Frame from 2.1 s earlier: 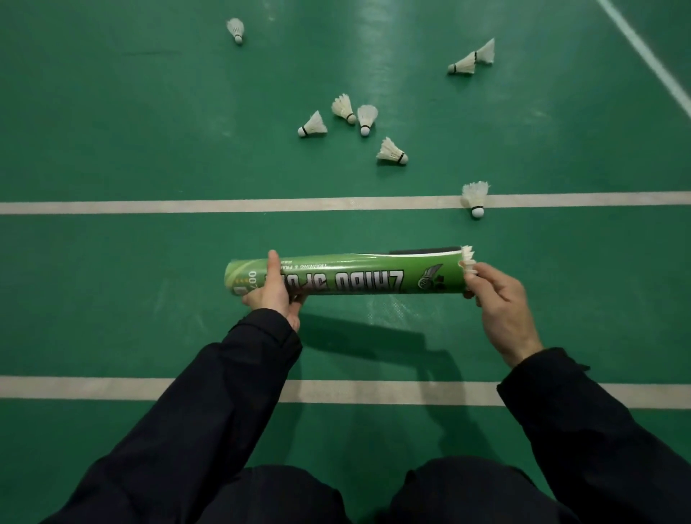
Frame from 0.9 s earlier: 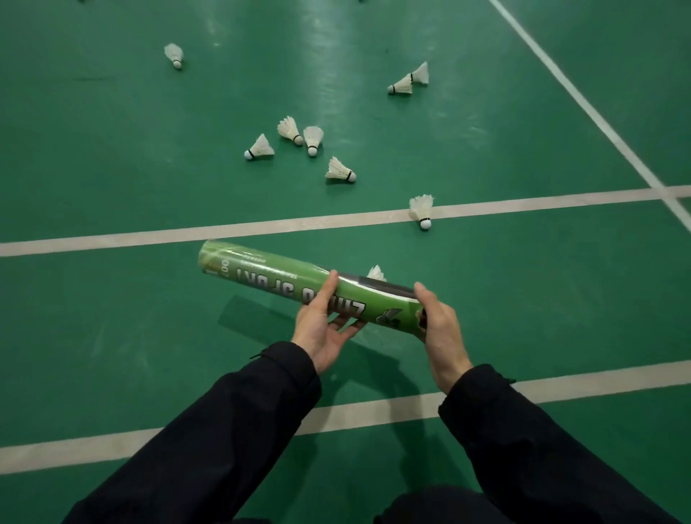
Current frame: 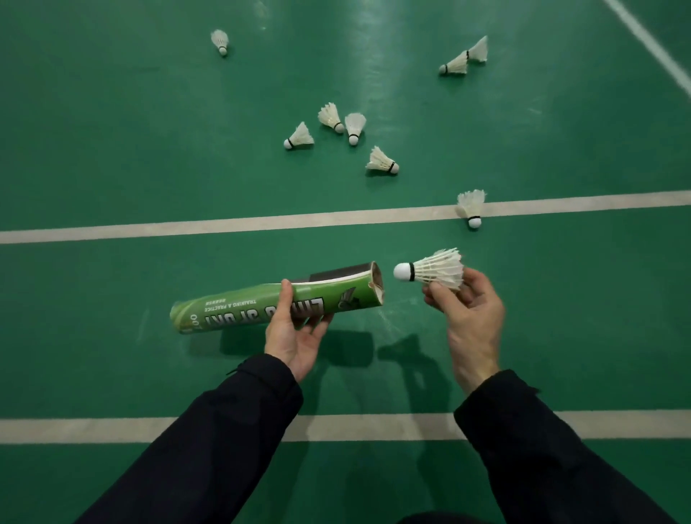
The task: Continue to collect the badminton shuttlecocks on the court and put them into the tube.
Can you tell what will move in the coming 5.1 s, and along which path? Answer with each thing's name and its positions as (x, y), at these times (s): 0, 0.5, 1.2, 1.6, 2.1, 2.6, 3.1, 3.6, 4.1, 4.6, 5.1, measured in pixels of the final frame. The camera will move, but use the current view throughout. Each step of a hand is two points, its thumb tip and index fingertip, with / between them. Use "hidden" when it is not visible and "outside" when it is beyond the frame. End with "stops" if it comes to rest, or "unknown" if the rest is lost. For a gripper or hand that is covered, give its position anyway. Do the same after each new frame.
green and black shuttlecock tube: (281, 301) (302, 297) (314, 299) (300, 294) (309, 300) (287, 281) (299, 170) (367, 156) (365, 157) (379, 150) (366, 158)
white feather shuttlecock: (472, 207) (472, 207) (472, 207) (472, 207) (472, 207) (472, 207) (472, 207) (469, 199) (487, 105) hidden hidden
left hand: (293, 285)/(304, 291) (318, 283)/(328, 289) (326, 286)/(336, 291) (314, 278)/(326, 286) (320, 287)/(331, 295) (286, 265)/(305, 271) (287, 149)/(310, 167) (372, 137)/(368, 161) (359, 142)/(368, 159) (381, 127)/(377, 151) (362, 139)/(367, 158)
right hand: (434, 287)/(448, 265) (398, 356)/(371, 321) (398, 371)/(387, 363) (385, 336)/(382, 309) (381, 371)/(366, 336) (420, 303)/(409, 301) (424, 203)/(415, 202) (472, 186)/(477, 175) (494, 100)/(507, 80) (445, 167)/(450, 164) (434, 166)/(418, 168)

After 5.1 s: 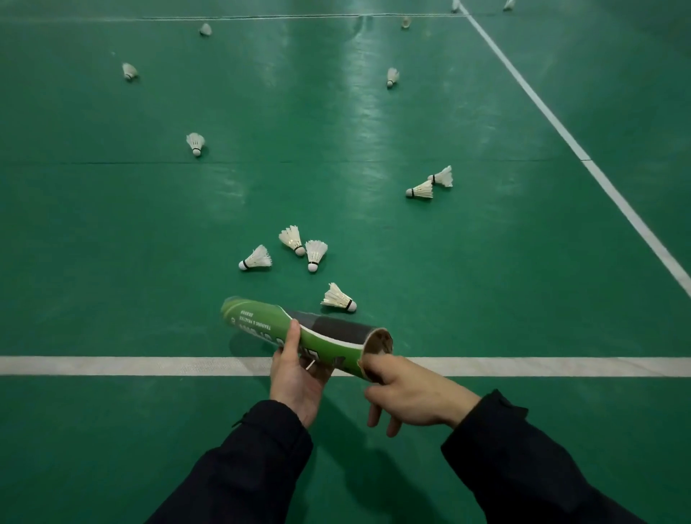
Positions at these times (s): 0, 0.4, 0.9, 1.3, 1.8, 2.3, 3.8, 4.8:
green and black shuttlecock tube: (306, 336) (287, 333) (345, 341) (251, 282) (199, 308) (218, 303) (185, 292) (242, 296)
white feather shuttlecock: (339, 298) (339, 298) (339, 298) (339, 298) (335, 291) (269, 271) hidden hidden
white round tube cap: hidden hidden hidden hidden hidden hidden (96, 327) (136, 307)
left hand: (299, 323)/(310, 329) (284, 326)/(278, 331) (216, 297)/(223, 298) (230, 268)/(241, 284) (162, 297)/(192, 306) (187, 294)/(214, 301) (54, 314)/(69, 325) (136, 301)/(144, 298)
right hand: (370, 387)/(354, 381) (352, 371)/(342, 359) (430, 377)/(422, 373) (318, 293)/(308, 295) (331, 304)/(325, 302) (277, 284)/(277, 277) (245, 293)/(245, 295) (296, 294)/(284, 299)

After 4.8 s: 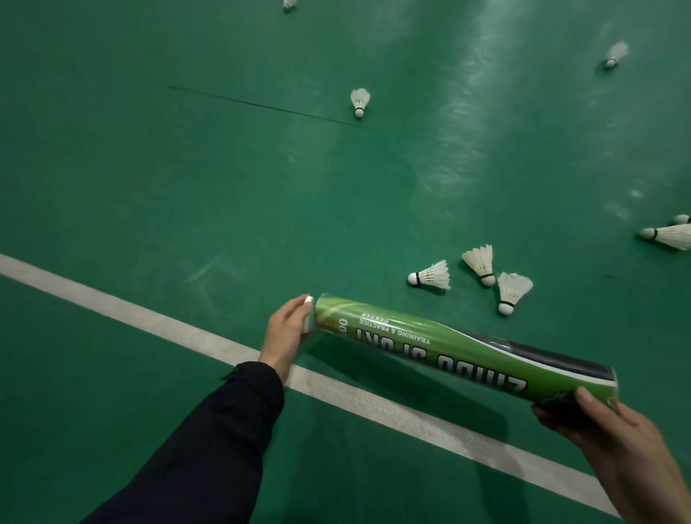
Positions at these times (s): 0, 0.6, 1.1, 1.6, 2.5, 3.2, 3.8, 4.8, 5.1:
green and black shuttlecock tube: (462, 354) (454, 359) (465, 365) (461, 365) (455, 375) (449, 366) (455, 358) (434, 367) (422, 367)
white round tube cap: (309, 312) (286, 287) (278, 298) (278, 290) (230, 323) (259, 331) (277, 322) (250, 326) (236, 327)
left hand: (310, 305)/(314, 299) (280, 285)/(300, 277) (293, 304)/(302, 284) (262, 297)/(294, 276) (271, 324)/(275, 306) (279, 328)/(277, 327) (275, 342)/(280, 281) (239, 348)/(249, 275) (227, 328)/(231, 281)
right hand: (575, 396)/(550, 394) (586, 400)/(576, 402) (666, 472)/(598, 430) (651, 461)/(595, 424) (643, 500)/(567, 426) (630, 427)/(584, 401) (608, 414)/(584, 407) (558, 414)/(527, 412) (549, 424)/(525, 426)

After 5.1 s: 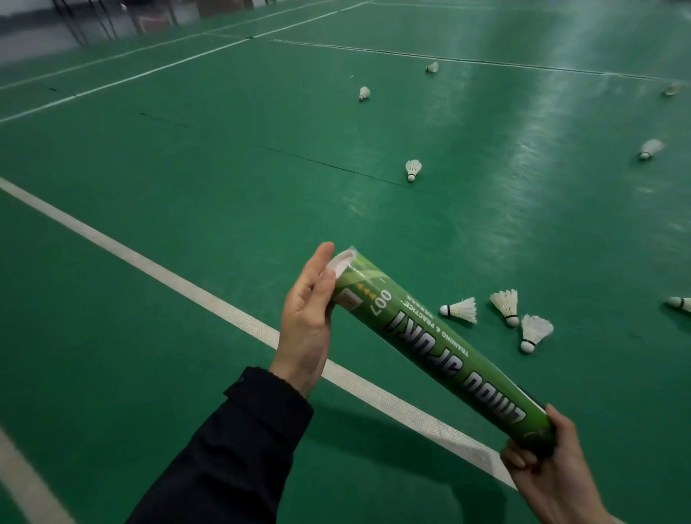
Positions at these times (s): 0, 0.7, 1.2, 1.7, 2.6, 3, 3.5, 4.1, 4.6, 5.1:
green and black shuttlecock tube: (443, 353) (440, 344) (439, 352) (434, 351) (456, 348) (438, 347) (407, 351) (408, 338) (384, 319) (362, 334)
white round tube cap: (340, 265) (323, 275) (313, 281) (309, 287) (334, 291) (327, 289) hidden hidden hidden hidden
left hand: (332, 269)/(336, 246) (310, 299)/(323, 300) (296, 289)/(315, 293) (318, 287)/(338, 279) (323, 294)/(333, 264) (314, 280)/(334, 263) (309, 322)/(323, 311) (294, 326)/(298, 322) (280, 321)/(295, 332) (268, 341)/(274, 351)
right hand: (539, 401)/(523, 409) (571, 371)/(548, 374) (570, 383)/(551, 392) (561, 383)/(533, 378) (577, 379)/(550, 375) (555, 381)/(531, 379) (530, 348)/(521, 357) (543, 326)/(517, 338) (473, 316)/(468, 322) (459, 334)/(460, 284)

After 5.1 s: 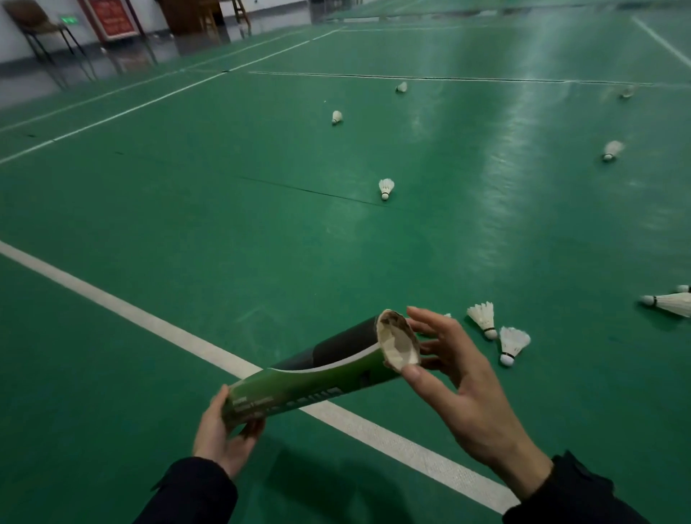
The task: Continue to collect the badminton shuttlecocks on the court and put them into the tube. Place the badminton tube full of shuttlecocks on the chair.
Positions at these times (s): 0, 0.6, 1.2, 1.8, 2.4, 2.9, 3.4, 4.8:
green and black shuttlecock tube: (322, 371) (320, 333) hidden hidden hidden hidden hidden hidden
left hand: (235, 383)/(242, 392) (205, 358)/(214, 359) unknown
right hand: (403, 371)/(404, 316) (425, 314)/(414, 321) unknown

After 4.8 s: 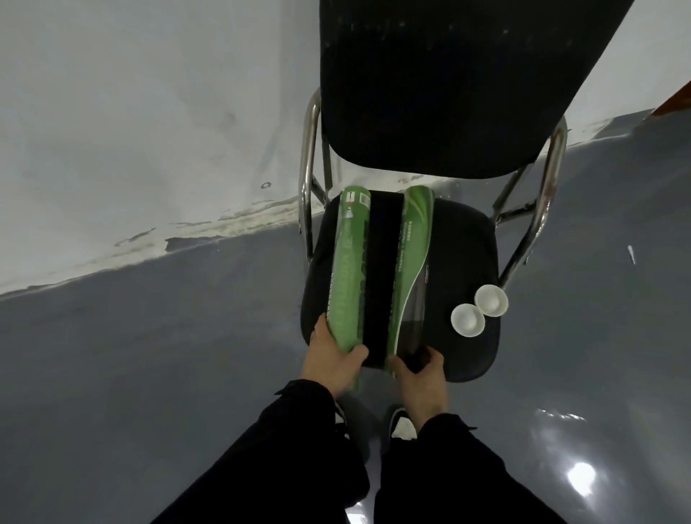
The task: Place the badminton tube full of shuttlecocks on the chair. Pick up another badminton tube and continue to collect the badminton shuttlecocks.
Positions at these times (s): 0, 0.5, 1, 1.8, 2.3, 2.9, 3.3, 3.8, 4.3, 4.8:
green and black shuttlecock tube: (410, 276) (410, 281) (476, 389) hidden hidden hidden hidden hidden hidden hidden
light green shuttlecock tube: (349, 272) (347, 277) (121, 412) hidden hidden hidden hidden hidden hidden hidden
left hand: (364, 350)/(328, 316) (366, 360)/(324, 321) outside/(155, 479) unknown
right hand: (389, 358)/(419, 351) (399, 344)/(405, 334) (173, 489)/(206, 443) unknown

